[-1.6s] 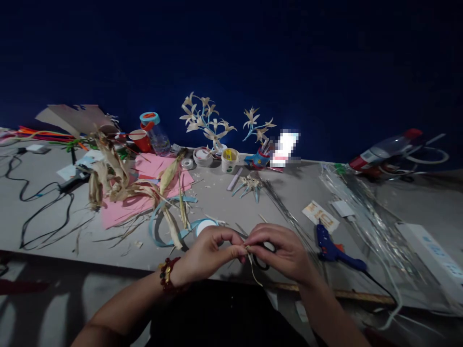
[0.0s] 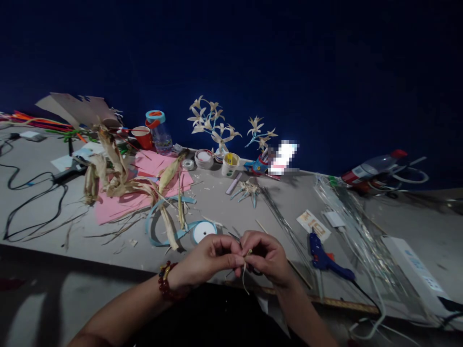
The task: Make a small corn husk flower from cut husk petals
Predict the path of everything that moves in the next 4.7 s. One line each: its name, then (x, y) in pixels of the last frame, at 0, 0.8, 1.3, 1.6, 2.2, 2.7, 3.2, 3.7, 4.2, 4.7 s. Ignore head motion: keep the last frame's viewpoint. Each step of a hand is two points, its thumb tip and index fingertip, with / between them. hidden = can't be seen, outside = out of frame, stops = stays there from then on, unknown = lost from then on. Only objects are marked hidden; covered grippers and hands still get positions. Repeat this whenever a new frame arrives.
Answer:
thin twisted corn husk strip: (245, 260) (246, 252) (244, 247) (245, 248) (244, 253) (246, 247) (246, 244) (247, 249) (245, 248) (243, 245)
left hand: (250, 259)/(238, 266) (251, 253)/(242, 259) (240, 246)/(245, 240) (240, 250)/(247, 248) (240, 253)/(245, 255) (245, 248)/(242, 246) (246, 245)/(241, 247) (249, 249)/(244, 249) (251, 249)/(245, 252) (247, 249)/(242, 251)
right hand: (245, 258)/(244, 257) (243, 253)/(247, 254) (248, 249)/(245, 255) (248, 249)/(248, 259) (247, 252)/(245, 262) (246, 248)/(246, 254) stops

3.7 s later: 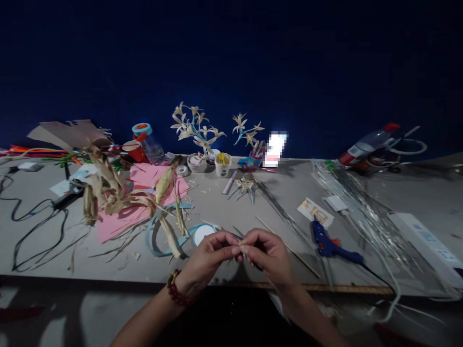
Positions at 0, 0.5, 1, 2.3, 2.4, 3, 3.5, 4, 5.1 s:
thin twisted corn husk strip: (242, 248) (241, 246) (239, 244) (242, 243) (245, 243) (248, 235) (242, 239) stops
blue hot glue gun: (328, 247) (328, 247) (328, 247) (338, 233) (338, 232) (323, 262) (288, 266) stops
left hand: (242, 248)/(240, 249) (245, 247)/(241, 251) (243, 247)/(239, 250) (247, 243)/(240, 249) (250, 244)/(242, 250) (252, 238)/(245, 244) (247, 238)/(243, 246) stops

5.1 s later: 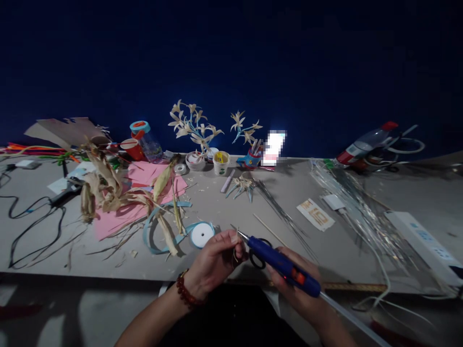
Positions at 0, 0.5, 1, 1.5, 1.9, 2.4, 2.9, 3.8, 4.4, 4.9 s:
blue hot glue gun: (284, 265) (283, 266) (282, 266) (292, 270) (286, 272) (283, 276) (281, 280) (283, 281) stops
left hand: (241, 237)/(238, 244) (241, 236)/(237, 245) (240, 235)/(237, 242) (229, 237)/(236, 239) (228, 240)/(238, 244) (229, 242)/(238, 246) (229, 242)/(237, 246) (230, 239)/(235, 244) stops
right hand: (269, 266)/(271, 263) (270, 270)/(272, 265) (269, 270)/(272, 265) (277, 272)/(277, 261) (274, 275)/(274, 263) (274, 276)/(274, 264) (277, 275)/(274, 268) (281, 272)/(276, 268) stops

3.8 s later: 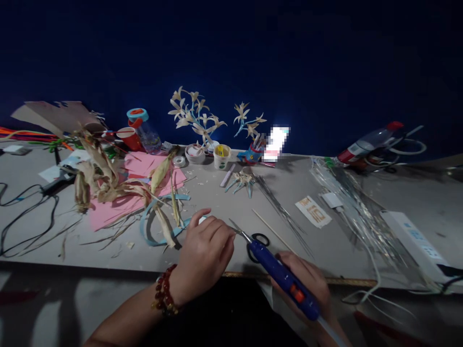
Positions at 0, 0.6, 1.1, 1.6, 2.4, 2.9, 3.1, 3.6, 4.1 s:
thin twisted corn husk strip: (236, 232) (235, 231) (235, 231) (234, 240) (225, 221) (211, 208) (217, 207) (210, 188) hidden
blue hot glue gun: (282, 276) (282, 278) (284, 278) (283, 269) (341, 244) (335, 240) stops
left hand: (231, 234)/(235, 239) (230, 232)/(234, 237) (230, 232)/(234, 238) (235, 236)/(229, 241) (225, 220)/(218, 229) (215, 206)/(209, 212) (215, 205)/(212, 211) (212, 186)/(212, 186) unknown
right hand: (280, 267)/(275, 263) (279, 268)/(274, 264) (281, 268)/(276, 263) (281, 268)/(277, 256) (348, 253)/(342, 231) unknown

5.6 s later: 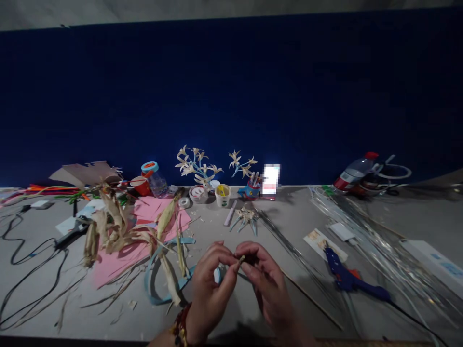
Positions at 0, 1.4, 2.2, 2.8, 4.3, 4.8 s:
thin twisted corn husk strip: (240, 261) (248, 263) (224, 232) (218, 224) stops
left hand: (235, 262)/(239, 269) (241, 266)/(247, 271) (220, 234)/(220, 240) (212, 223)/(213, 225) (169, 253)/(164, 265) (158, 287)/(163, 261)
right hand: (244, 263)/(242, 257) (250, 263)/(247, 257) (255, 259)/(251, 245) (262, 277)/(257, 272) (268, 282)/(261, 273) (237, 263)/(232, 258)

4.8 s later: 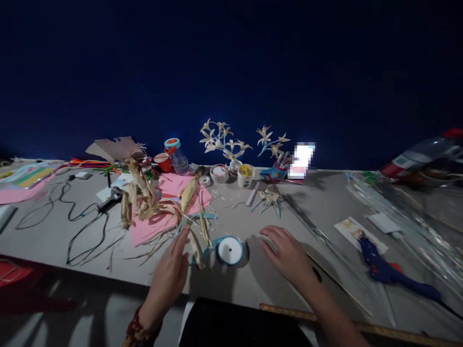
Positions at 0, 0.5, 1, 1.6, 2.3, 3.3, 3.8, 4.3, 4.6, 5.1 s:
long pale corn husk piece: (196, 249) (196, 249) (196, 249) (196, 249) (196, 249) (194, 222) (243, 247) (246, 252) stops
left hand: (188, 253)/(191, 232) (206, 257)/(214, 253) (181, 229)/(181, 223) (199, 236)/(203, 232) (188, 228)/(189, 231) (192, 224)/(188, 221) (242, 239)/(234, 231) (248, 248)/(241, 253) (249, 250)/(244, 255) (250, 255)/(246, 260)
right hand: (263, 242)/(258, 237) (233, 232)/(230, 229) (230, 260)/(225, 241) (237, 255)/(231, 242) (241, 252)/(235, 241) (220, 254)/(215, 243) (243, 256)/(250, 258) (250, 250)/(253, 259) (251, 255)/(256, 261) (252, 257)/(255, 263)

